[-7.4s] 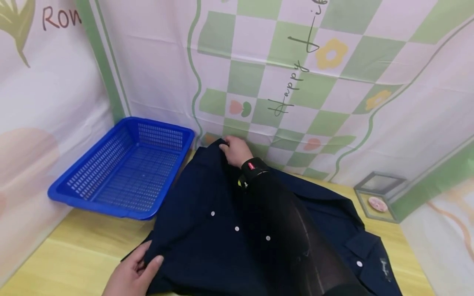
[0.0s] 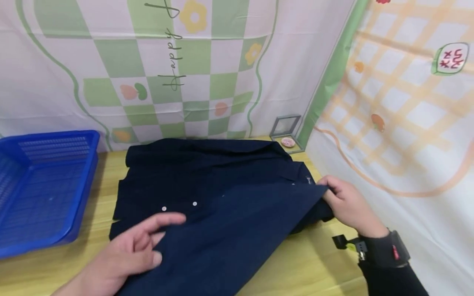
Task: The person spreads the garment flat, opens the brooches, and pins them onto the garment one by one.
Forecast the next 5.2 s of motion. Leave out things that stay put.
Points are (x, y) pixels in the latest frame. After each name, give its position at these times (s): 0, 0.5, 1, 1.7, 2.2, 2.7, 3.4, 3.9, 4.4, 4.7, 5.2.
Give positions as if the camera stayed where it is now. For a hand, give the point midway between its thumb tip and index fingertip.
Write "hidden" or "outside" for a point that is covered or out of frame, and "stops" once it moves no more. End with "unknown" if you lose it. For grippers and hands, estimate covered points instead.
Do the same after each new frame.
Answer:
left hand: (184, 237) outside (175, 291) (175, 275) (174, 277) outside (155, 237) (157, 223) unknown
right hand: (325, 192) (326, 253) (320, 228) (337, 206) (312, 250) (315, 227) (314, 208) (312, 194) (305, 195) (302, 203) (302, 198)

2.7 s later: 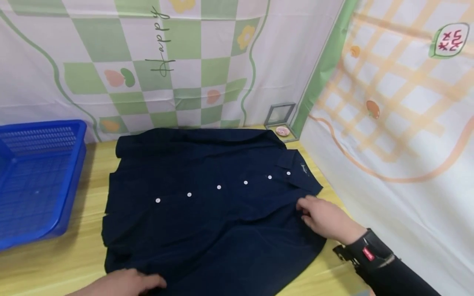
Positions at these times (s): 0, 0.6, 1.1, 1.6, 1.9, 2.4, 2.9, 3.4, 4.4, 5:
left hand: (170, 295) (147, 230) (149, 216) unknown
right hand: (309, 216) (308, 197) (306, 184) (300, 184) (296, 193) (296, 188) (299, 179) (295, 185) (291, 190) (319, 193)

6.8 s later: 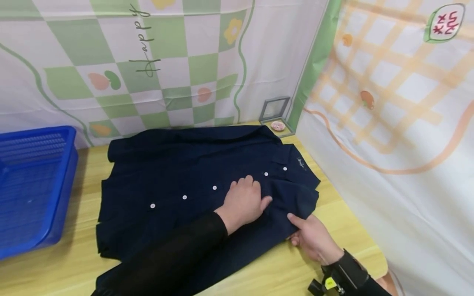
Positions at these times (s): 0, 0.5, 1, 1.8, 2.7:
left hand: (270, 194) (263, 187) (261, 191) (270, 205) (280, 238)
right hand: (297, 212) (300, 219) (301, 223) (322, 195) (330, 201)

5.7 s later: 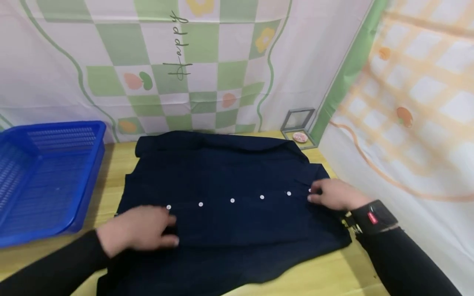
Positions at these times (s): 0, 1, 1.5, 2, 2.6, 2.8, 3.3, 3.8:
left hand: (185, 234) (182, 137) (174, 145) (176, 154) (165, 171) (153, 160) (149, 130) (159, 123)
right hand: (316, 196) (286, 137) (286, 142) (285, 153) (304, 164) (301, 161) (303, 147) (293, 137)

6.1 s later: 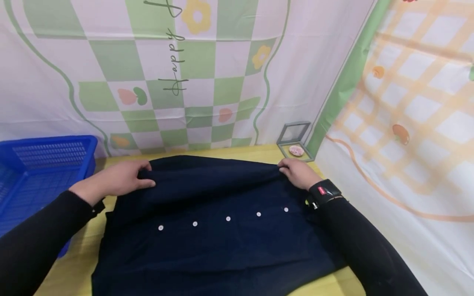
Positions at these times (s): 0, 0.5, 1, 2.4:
left hand: (162, 179) (150, 168) (149, 172) (171, 174)
right hand: (289, 168) (287, 165) (295, 170) (273, 164)

